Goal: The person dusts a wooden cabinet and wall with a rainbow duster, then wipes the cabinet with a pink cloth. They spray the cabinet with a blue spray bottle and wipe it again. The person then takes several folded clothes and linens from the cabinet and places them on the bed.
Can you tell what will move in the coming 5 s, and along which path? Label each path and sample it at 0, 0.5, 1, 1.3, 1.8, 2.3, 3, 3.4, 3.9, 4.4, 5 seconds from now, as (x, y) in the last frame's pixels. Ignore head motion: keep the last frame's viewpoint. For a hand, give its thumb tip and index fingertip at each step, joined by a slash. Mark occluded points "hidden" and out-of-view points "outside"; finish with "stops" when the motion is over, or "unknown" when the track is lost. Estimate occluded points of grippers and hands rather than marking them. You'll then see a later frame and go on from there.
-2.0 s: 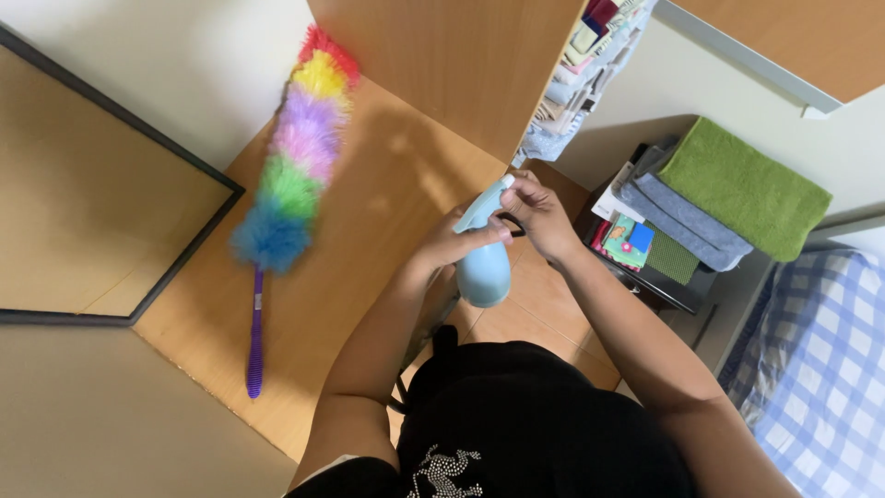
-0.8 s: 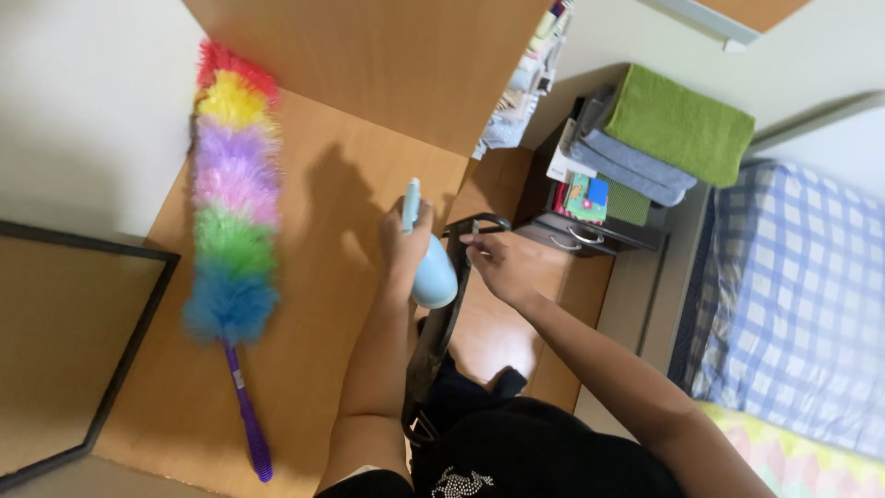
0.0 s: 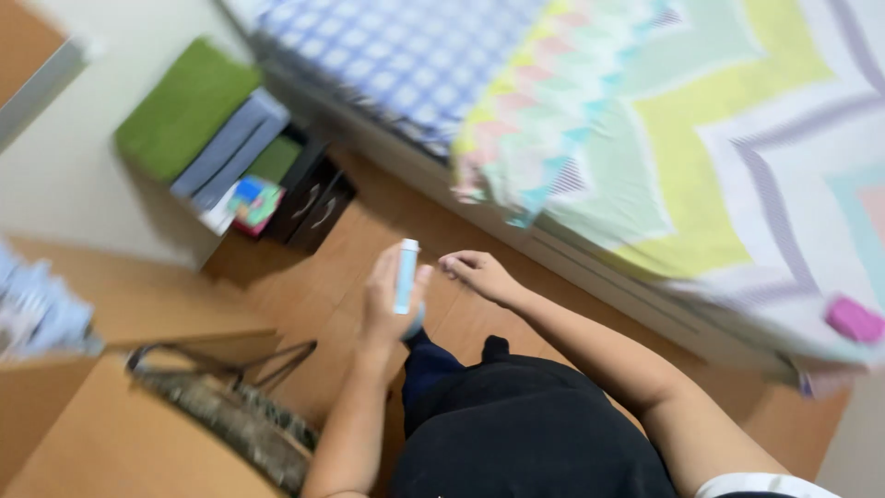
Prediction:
light blue spray bottle: (408, 290) (763, 296) outside outside outside outside outside (785, 383) outside outside (188, 494)
pink cleaning cloth: (855, 320) (855, 320) (855, 320) (855, 320) (855, 320) (798, 292) (763, 237) (622, 290) (494, 395) (381, 375) (222, 429)
left hand: (426, 267)/(411, 245) (778, 309)/(796, 285) outside outside outside outside (884, 228)/(867, 206) (688, 310)/(646, 290) (519, 485)/(480, 474) (337, 470)/(291, 485) (218, 458)/outside
right hand: (449, 262)/(441, 264) (724, 296)/(711, 298) (817, 308)/(852, 301) (839, 291)/(859, 295) (833, 289)/(828, 291) (795, 285)/(804, 283) (759, 242)/(744, 232) (617, 299)/(600, 283) (493, 387)/(476, 375) (393, 378)/(366, 352) (271, 451)/(229, 427)

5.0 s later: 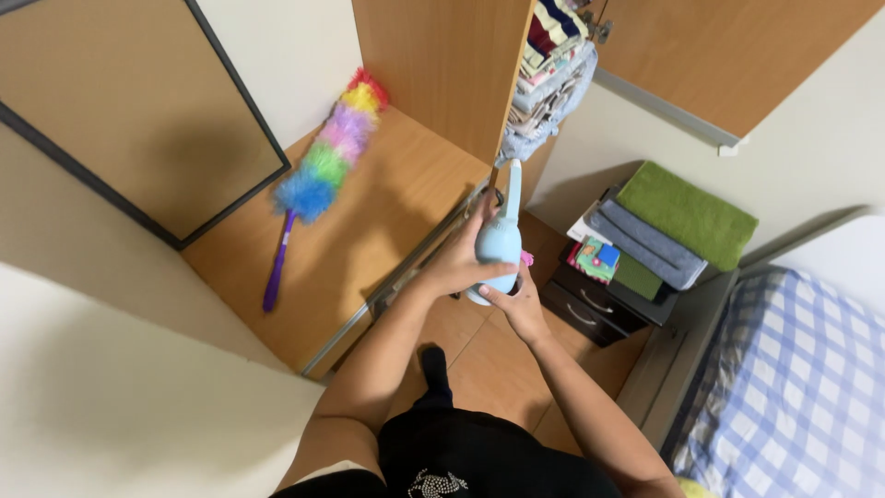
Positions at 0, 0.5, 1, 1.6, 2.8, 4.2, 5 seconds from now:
light blue spray bottle: (499, 242) (456, 139) (434, 107) (426, 106) (416, 108) stops
pink cleaning cloth: (526, 260) (480, 127) (469, 130) (452, 148) (443, 144) stops
left hand: (508, 259)/(476, 184) (458, 157)/(454, 125) (448, 123)/(422, 98) (439, 120)/(413, 94) (517, 135)/(515, 133) (566, 73)/(564, 66) (542, 39)/(523, 18)
right hand: (483, 288)/(499, 255) (455, 169)/(465, 149) (475, 141)/(478, 132) (461, 153)/(464, 153) (518, 176)/(519, 187) (592, 116)/(590, 99) (519, 34)/(525, 7)

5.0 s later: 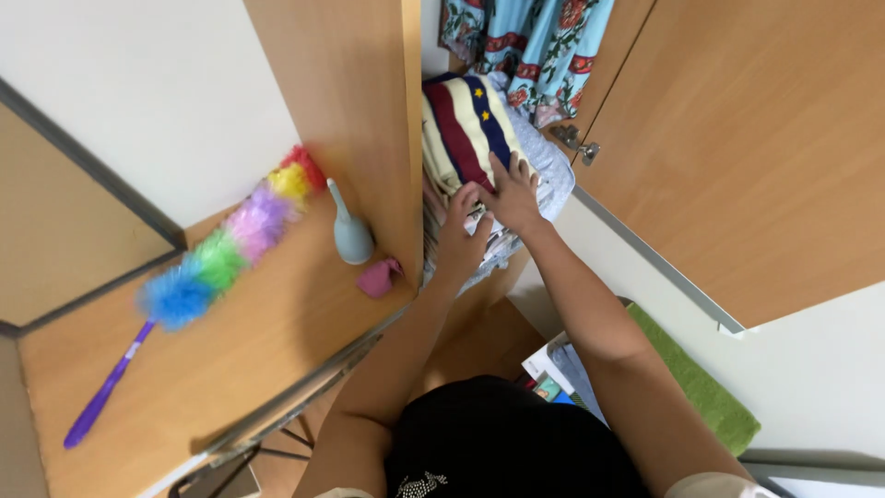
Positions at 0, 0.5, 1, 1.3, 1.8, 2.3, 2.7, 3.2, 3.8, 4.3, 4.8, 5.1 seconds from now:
stack of folded linens with striped star top: (467, 131) (473, 139) (476, 142) (472, 141) (460, 146) (472, 152) (506, 167) (549, 249) (291, 385) (141, 407) (171, 394) (169, 393)
rainbow feather duster: (225, 253) (225, 253) (225, 253) (225, 253) (225, 253) (225, 253) (225, 253) (225, 253) (225, 253) (225, 253) (225, 253) (109, 271)
left hand: (489, 222)/(469, 188) (473, 168)/(434, 141) (468, 193)/(440, 175) (465, 205)/(426, 186) (442, 187)/(415, 184) (463, 175)/(400, 163) (485, 201)/(454, 181) (510, 333)/(493, 281) outside/(201, 450) outside/(46, 487) (58, 443)/(44, 424) outside
right hand: (474, 189)/(492, 153) (490, 196)/(510, 163) (496, 201)/(514, 168) (494, 199)/(513, 166) (498, 176)/(522, 149) (496, 168)/(518, 149) (539, 173)/(520, 180) (584, 281)/(566, 268) (318, 448)/(308, 390) (137, 451)/(158, 412) (145, 418)/(160, 403) (126, 414)/(158, 391)

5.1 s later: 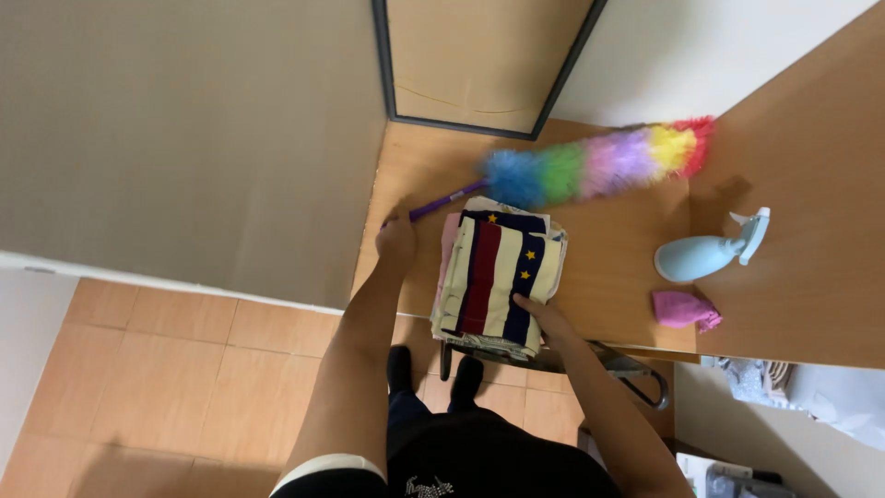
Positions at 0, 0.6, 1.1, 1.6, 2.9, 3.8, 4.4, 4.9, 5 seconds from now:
pink cleaning cloth: (684, 310) (684, 310) (684, 310) (684, 310) (684, 310) (684, 310) (684, 310) (684, 310) (660, 318)
stack of folded linens with striped star top: (498, 279) (456, 272) (403, 251) (423, 275) stops
rainbow feather duster: (570, 169) (585, 146) (561, 180) stops
black-framed board: (481, 58) (481, 58) (481, 58) (481, 58) (500, 24) (470, 18) (439, 100) stops
left hand: (416, 228)/(410, 202) (435, 167)/(437, 154) (423, 200)/(407, 174) (429, 150)/(379, 106) (409, 48)/(390, 33) (433, 99)/(412, 78) (527, 206)/(523, 195) (615, 303)/(610, 277) (644, 304)/(632, 272)
right hand: (517, 296)/(526, 288) (467, 284)/(478, 271) (426, 261)/(433, 249) (489, 203)/(519, 178) (605, 51)/(595, 55) (579, 34)/(566, 38) (579, 192)/(575, 185) (650, 307)/(672, 298) (651, 304)/(673, 291)

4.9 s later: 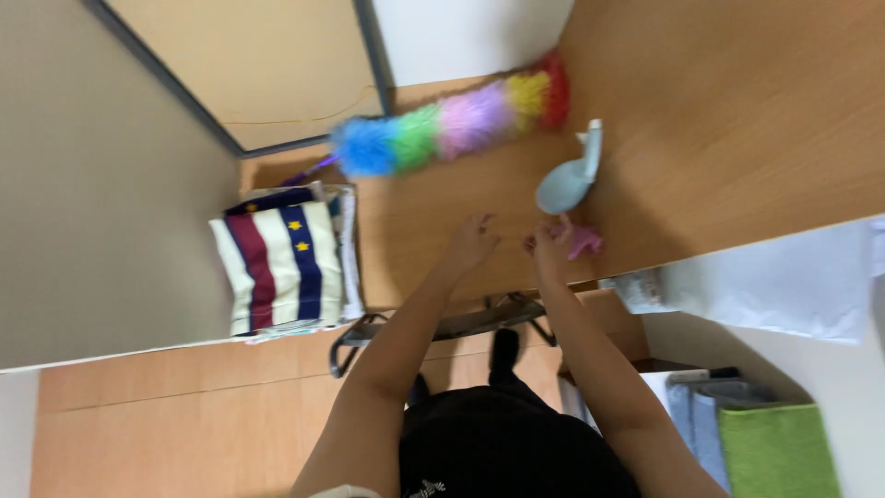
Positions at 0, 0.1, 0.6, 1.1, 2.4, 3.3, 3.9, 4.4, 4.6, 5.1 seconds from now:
light blue spray bottle: (570, 180) (570, 180) (544, 147) (536, 132) stops
pink cleaning cloth: (582, 242) (573, 237) (546, 242) (529, 214) stops
folded light gray sheet: (767, 284) (767, 284) (767, 284) (767, 284) (721, 208) (779, 280) (636, 342) (487, 246) (411, 217) (344, 233)
left hand: (500, 231)/(493, 208) (527, 225)/(511, 196) (544, 174)/(521, 145) (565, 231)/(560, 219) (691, 272)/(656, 259) (767, 314)/(753, 311) (627, 425)/(629, 414) (410, 313)/(429, 306) (331, 258)/(344, 257) (333, 285)/(328, 267)
right hand: (538, 227)/(561, 213) (544, 224)/(565, 206) (530, 255)/(538, 234) (589, 274)/(583, 267) (765, 273)/(794, 251) (858, 356)/(805, 322) (648, 384)/(619, 354) (518, 298)/(509, 269) (439, 266)/(454, 236) (368, 247)/(382, 239)

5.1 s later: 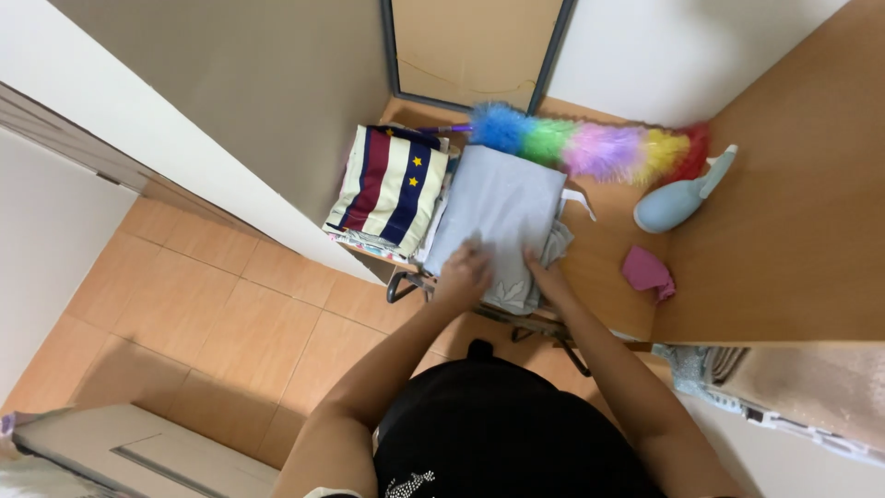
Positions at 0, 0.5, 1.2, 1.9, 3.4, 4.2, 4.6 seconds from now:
folded beige satin cloth: (816, 387) (816, 387) (816, 387) outside outside (708, 452) (550, 339)
left hand: (488, 272)/(489, 253) (488, 279)/(494, 271) (746, 416)/(743, 401) (817, 401)/(809, 364) (767, 382)/(753, 375) (610, 384)/(611, 366) (489, 294)/(491, 278)
right hand: (530, 248)/(533, 244) (544, 267)/(552, 255) (774, 415)/(772, 404) outside outside (740, 446)/(732, 398) (594, 344)/(592, 300)

